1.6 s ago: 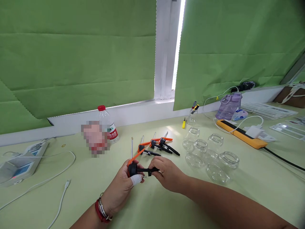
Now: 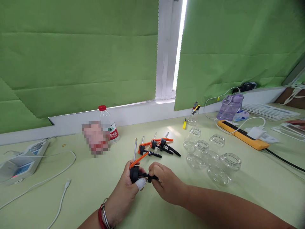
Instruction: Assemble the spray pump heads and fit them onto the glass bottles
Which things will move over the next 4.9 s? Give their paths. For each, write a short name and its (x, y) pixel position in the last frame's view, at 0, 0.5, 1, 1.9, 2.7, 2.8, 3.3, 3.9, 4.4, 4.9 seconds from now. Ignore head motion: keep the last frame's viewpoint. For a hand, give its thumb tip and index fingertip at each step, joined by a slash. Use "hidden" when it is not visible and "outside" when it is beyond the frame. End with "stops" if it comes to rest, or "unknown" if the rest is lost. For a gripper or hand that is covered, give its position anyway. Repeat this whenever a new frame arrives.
black spray pump head with orange lever: (135, 174) (135, 170) (139, 164) (140, 167) (137, 180) (138, 185) (139, 191) (143, 197) (144, 200) (143, 201)
black plastic pump tube: (152, 178) (151, 176) (147, 173) (153, 192) hidden hidden hidden hidden hidden hidden
left hand: (146, 178)/(142, 165) (146, 183)/(132, 157) (151, 191)/(136, 155) (156, 196)/(145, 161) (142, 185)/(140, 162) (139, 177)/(141, 164) (139, 177)/(145, 171) (145, 183)/(150, 180) (146, 188)/(151, 180) (145, 187)/(152, 177)
right hand: (157, 180)/(151, 180) (150, 180)/(142, 175) (145, 179)/(144, 176) (141, 183)/(142, 167) (154, 173)/(151, 175) (154, 172)/(151, 175) (155, 173)/(155, 175) (148, 188)/(146, 188) (145, 195)/(144, 194) (146, 197)/(145, 194)

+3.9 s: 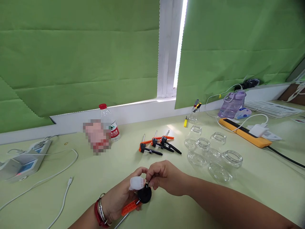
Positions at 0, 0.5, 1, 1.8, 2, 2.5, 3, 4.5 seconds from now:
left hand: (146, 181)/(151, 177) (147, 185)/(152, 177) (146, 184)/(152, 175) (147, 187)/(153, 176) (146, 186)/(152, 174) (148, 187)/(154, 177) (148, 187)/(154, 178) (149, 189)/(153, 181)
right hand: (148, 185)/(147, 185) (146, 192)/(145, 191) (147, 193)/(146, 191) (148, 195)/(148, 192) (148, 194)/(147, 192) (148, 193)/(149, 190) (148, 195)/(148, 191) (148, 195)/(148, 193)

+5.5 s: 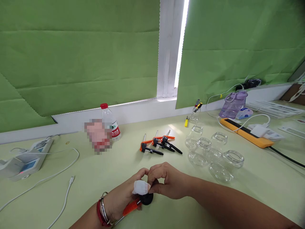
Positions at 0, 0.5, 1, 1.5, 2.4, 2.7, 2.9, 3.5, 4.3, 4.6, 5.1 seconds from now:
right hand: (151, 192)/(150, 193) (152, 192)/(149, 191) (150, 198)/(152, 191) (149, 198)/(148, 192) (149, 196)/(148, 194) (148, 198)/(148, 194) (148, 198)/(147, 194) (149, 198)/(147, 193) (150, 197)/(147, 193) (149, 197)/(148, 194) (151, 193)/(146, 192)

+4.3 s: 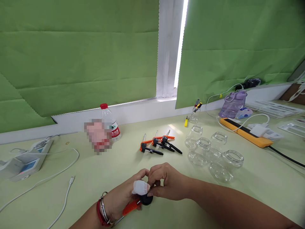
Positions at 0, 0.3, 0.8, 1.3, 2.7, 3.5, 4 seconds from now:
right hand: (149, 197)/(146, 193) (149, 197)/(147, 194) (150, 193)/(146, 192) (151, 191)/(148, 194) (151, 196)/(147, 194) (152, 191)/(149, 194) (152, 192)/(149, 193)

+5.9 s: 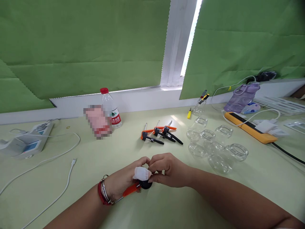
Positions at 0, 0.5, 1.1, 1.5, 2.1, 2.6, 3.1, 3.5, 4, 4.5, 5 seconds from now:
left hand: (151, 176)/(151, 171) (151, 176)/(153, 172) (151, 174)/(152, 172) (151, 173)/(152, 172) (151, 173)/(152, 172) (150, 169)/(152, 172) stops
right hand: (150, 182)/(148, 180) (152, 183)/(153, 177) (154, 178)/(154, 176) (154, 179)/(154, 177) (154, 179)/(153, 177) (153, 178)/(154, 176) (154, 178)/(150, 176) (154, 177)/(150, 174) (153, 178)/(149, 177) (154, 177)/(150, 175) (152, 179)/(145, 178)

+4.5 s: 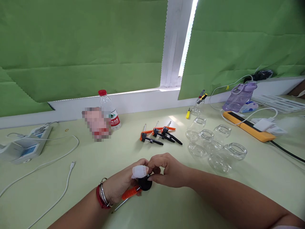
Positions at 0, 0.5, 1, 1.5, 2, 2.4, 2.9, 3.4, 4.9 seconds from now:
black spray pump head with orange lever: (145, 183) (145, 184) (145, 184) (145, 184) (142, 166) (142, 165) (142, 169) stops
left hand: (149, 168)/(149, 173) (150, 170)/(151, 171) (150, 171)/(150, 172) (150, 170)/(149, 174) (156, 193)/(150, 161) (156, 190)/(148, 156) (156, 191)/(148, 159) (159, 196)/(150, 162) (153, 190)/(148, 159)
right hand: (153, 179)/(149, 177) (151, 181)/(144, 180) (151, 181)/(147, 179) (151, 180)/(148, 178) (151, 173)/(149, 169) (151, 174)/(150, 169) (150, 174)/(150, 176) (153, 172)/(152, 179) (150, 175)/(146, 177)

